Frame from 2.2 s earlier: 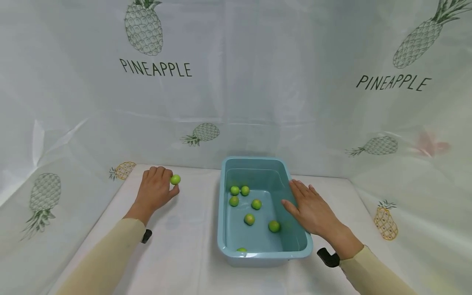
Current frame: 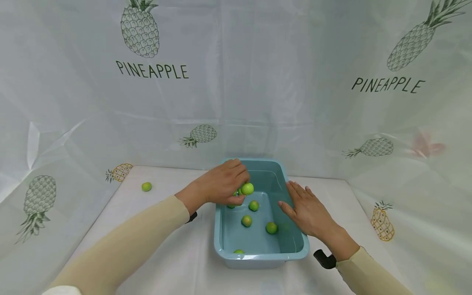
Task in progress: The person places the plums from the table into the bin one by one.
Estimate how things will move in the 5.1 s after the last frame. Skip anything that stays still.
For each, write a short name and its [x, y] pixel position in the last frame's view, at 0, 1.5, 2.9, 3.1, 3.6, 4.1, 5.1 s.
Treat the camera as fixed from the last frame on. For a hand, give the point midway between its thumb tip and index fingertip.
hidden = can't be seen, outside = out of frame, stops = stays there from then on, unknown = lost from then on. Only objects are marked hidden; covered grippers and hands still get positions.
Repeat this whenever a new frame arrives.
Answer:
green plum: [247, 188] [241, 201] stops
green plum: [147, 187] [147, 187] hidden hidden hidden [149, 187] [152, 177]
left hand: [244, 190] [246, 192] [155, 169] [146, 173] [145, 185] [141, 189] [145, 180]

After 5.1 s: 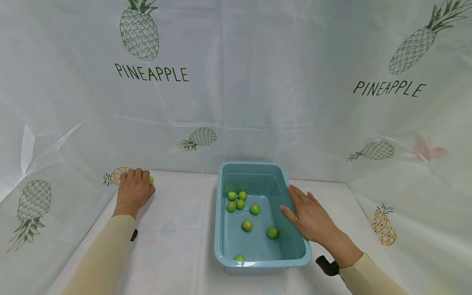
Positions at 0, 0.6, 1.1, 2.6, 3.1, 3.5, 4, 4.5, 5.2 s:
green plum: [150, 180] [156, 171] [161, 166] [212, 160] [231, 184] [236, 194] [243, 202] [243, 203] [234, 225]
left hand: [143, 183] [149, 173] [155, 167] [209, 160] [229, 187] [236, 198] [243, 205] [243, 205] [240, 194]

